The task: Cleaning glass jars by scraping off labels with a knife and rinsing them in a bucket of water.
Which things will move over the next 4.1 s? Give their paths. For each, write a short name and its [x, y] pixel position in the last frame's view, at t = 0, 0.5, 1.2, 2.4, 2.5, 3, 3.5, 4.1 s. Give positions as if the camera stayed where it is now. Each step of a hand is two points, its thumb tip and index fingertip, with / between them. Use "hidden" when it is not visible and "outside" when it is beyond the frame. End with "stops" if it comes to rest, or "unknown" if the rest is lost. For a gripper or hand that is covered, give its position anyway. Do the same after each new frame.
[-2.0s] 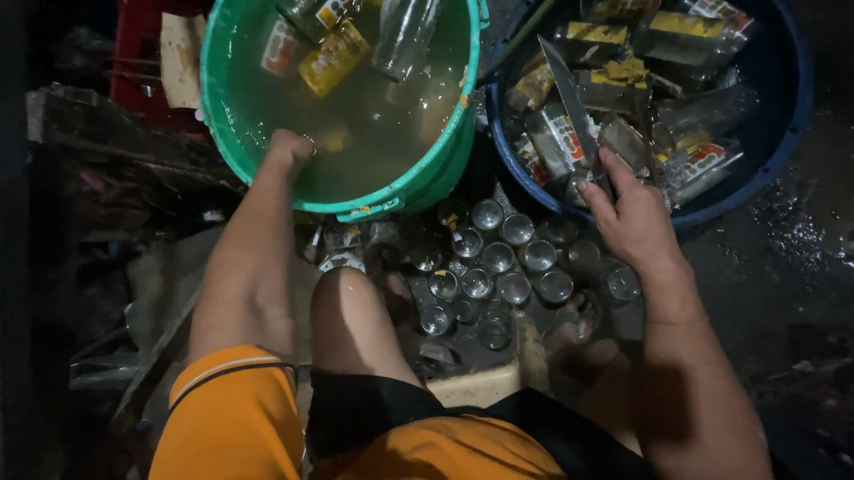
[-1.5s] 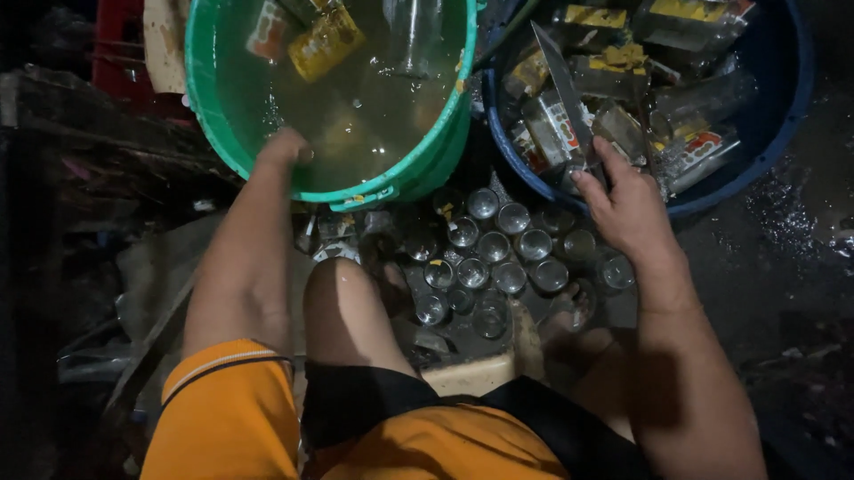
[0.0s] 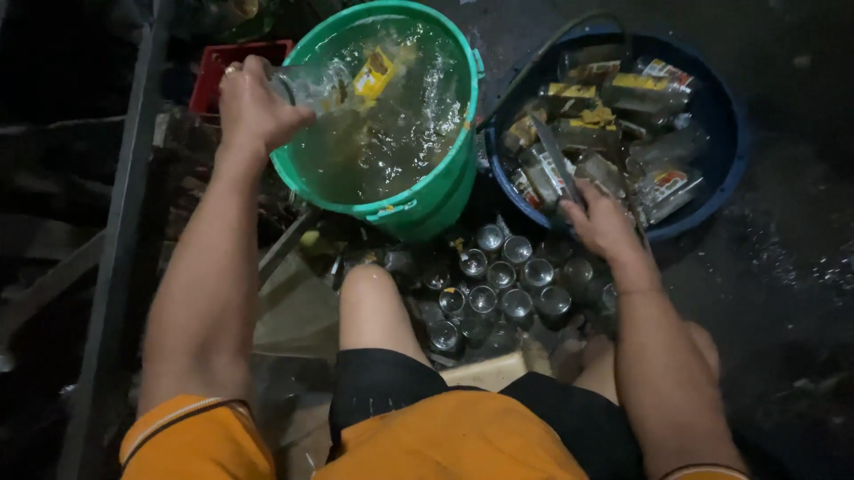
large knife: [558, 163] [413, 224] [388, 160] [383, 156] [348, 201] [338, 186] [332, 202] [355, 182]
clear glass jar with label scraps: [310, 88] [371, 191] [366, 198] [371, 211] [367, 212] [367, 208] [360, 206] [355, 200]
left hand: [314, 112]/[267, 73] [373, 218]/[338, 192] [373, 233]/[338, 204] [378, 250]/[340, 213] [373, 250]/[335, 216] [377, 251]/[335, 217] [368, 241]/[333, 218] [378, 244]/[329, 207]
right hand: [565, 203]/[571, 183] [431, 263]/[427, 235] [412, 207]/[411, 184] [401, 206]/[406, 180] [379, 256]/[381, 229] [372, 237]/[369, 208] [372, 250]/[377, 226] [390, 230]/[386, 201]

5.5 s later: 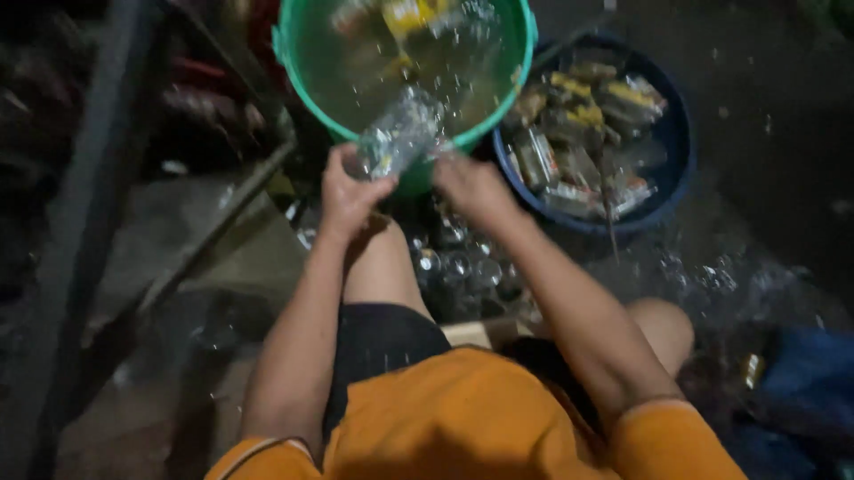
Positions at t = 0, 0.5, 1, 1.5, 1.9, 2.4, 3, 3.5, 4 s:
large knife: [416, 131] [419, 101] [459, 127] [455, 124] [441, 120] [396, 130] [393, 135] [411, 124] [403, 124]
clear glass jar with label scraps: [398, 135] [401, 137] [379, 112] [391, 110] [383, 126] [379, 129] [374, 130] [378, 137] [388, 137]
left hand: [394, 181]/[358, 150] [399, 185]/[360, 146] [389, 132]/[353, 91] [393, 121]/[348, 80] [384, 154]/[340, 121] [374, 168]/[342, 138] [374, 169]/[340, 142] [371, 181]/[336, 141] [383, 187]/[346, 140]
right hand: [431, 178]/[429, 166] [438, 166]/[436, 137] [462, 121]/[461, 135] [451, 131]/[447, 137] [460, 173]/[457, 156] [423, 187]/[416, 165] [429, 197]/[421, 163] [436, 191]/[433, 160] [419, 187]/[416, 162]

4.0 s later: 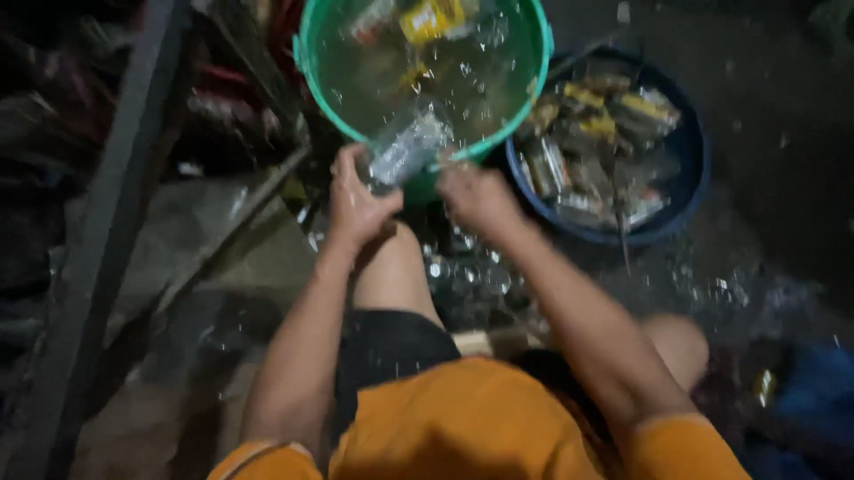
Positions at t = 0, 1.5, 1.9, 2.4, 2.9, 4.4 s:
large knife: [422, 133] [391, 160] [434, 113] [428, 120] [402, 141] [418, 135]
clear glass jar with label scraps: [406, 145] [397, 138] [403, 152] [413, 153] [418, 157] [398, 138]
left hand: [399, 195]/[364, 147] [391, 185]/[358, 152] [401, 199]/[364, 155] [406, 204]/[377, 153] [402, 207]/[382, 159] [396, 179]/[355, 148]
right hand: [435, 196]/[432, 171] [427, 214]/[423, 184] [456, 176]/[457, 145] [450, 178]/[448, 153] [438, 202]/[431, 172] [435, 195]/[432, 166]

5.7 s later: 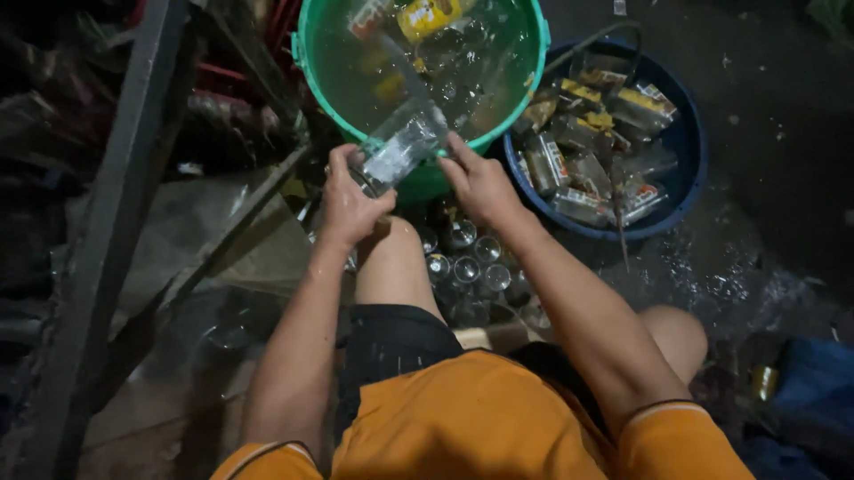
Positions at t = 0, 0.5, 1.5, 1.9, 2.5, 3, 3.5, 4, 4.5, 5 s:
large knife: [424, 104] [423, 123] [402, 137] [394, 144] [416, 141] [418, 126] [430, 124] [432, 119] [416, 131] [424, 126]
left hand: [395, 192]/[356, 148] [392, 189]/[350, 148] [390, 184]/[349, 149] [380, 182]/[345, 153] [393, 193]/[362, 148] [391, 199]/[378, 154] [382, 188]/[380, 156] [383, 186]/[382, 157] [388, 197]/[370, 156] [382, 197]/[357, 146]
right hand: [440, 166]/[442, 139] [447, 186]/[447, 154] [428, 198]/[424, 172] [425, 194]/[419, 165] [443, 203]/[438, 171] [451, 192]/[448, 160] [451, 183]/[449, 154] [452, 182]/[453, 157] [445, 196]/[443, 168] [449, 193]/[448, 166]

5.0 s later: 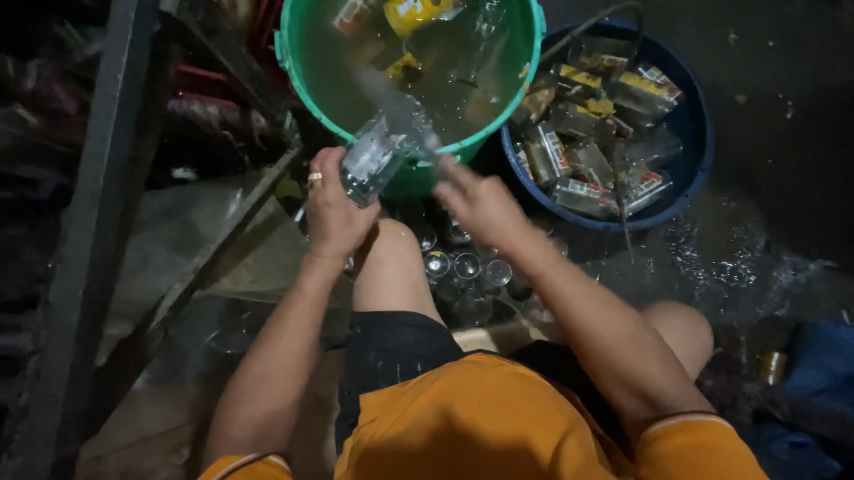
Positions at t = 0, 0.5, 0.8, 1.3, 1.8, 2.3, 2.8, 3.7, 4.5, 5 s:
large knife: [411, 125] [416, 118] [460, 127] [418, 136] [358, 173] [414, 136] [361, 163] [406, 110] [387, 142] [368, 156]
clear glass jar with label scraps: [382, 148] [377, 134] [379, 116] [382, 101] [365, 130] [354, 147] [367, 146] [373, 146] [369, 146] [375, 140]
left hand: [372, 200]/[342, 149] [372, 190]/[332, 138] [379, 148]/[335, 105] [386, 133]/[338, 89] [367, 181]/[324, 146] [322, 163]/[297, 150] [374, 188]/[334, 149] [374, 193]/[333, 154] [367, 190]/[332, 155] [370, 192]/[330, 148]
right hand: [440, 196]/[438, 167] [436, 184]/[434, 153] [466, 139]/[461, 165] [434, 178]/[426, 177] [406, 224]/[400, 187] [436, 186]/[431, 169] [414, 222]/[405, 187] [422, 164]/[423, 137] [410, 197]/[415, 183] [403, 197]/[395, 168]

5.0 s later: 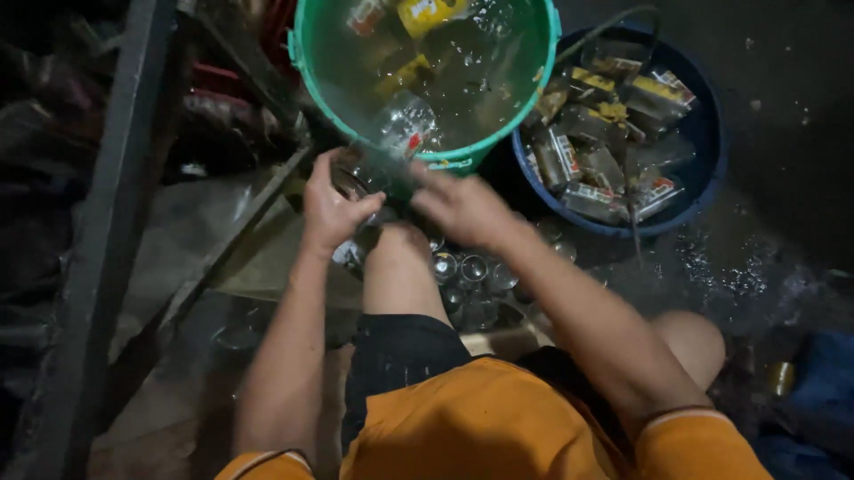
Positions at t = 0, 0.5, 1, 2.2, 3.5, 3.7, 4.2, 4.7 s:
large knife: [383, 160] [480, 137] [465, 130] [424, 114] [364, 162] [395, 145] [418, 122] [386, 130]
clear glass jar with label scraps: [390, 144] [391, 121] [387, 117] [391, 148] [401, 144] [401, 147] [386, 141] [388, 135]
left hand: [383, 196]/[345, 151] [402, 156]/[358, 98] [391, 137]/[349, 109] [392, 189]/[353, 137] [377, 194]/[359, 155] [388, 195]/[364, 147] [387, 185]/[342, 146] [390, 178]/[346, 140]
right hand: [417, 202]/[409, 172] [484, 128]/[481, 147] [477, 160]/[470, 168] [438, 164]/[441, 143] [410, 216]/[402, 181] [424, 189]/[420, 164] [427, 176]/[423, 153] [414, 183]/[411, 157]

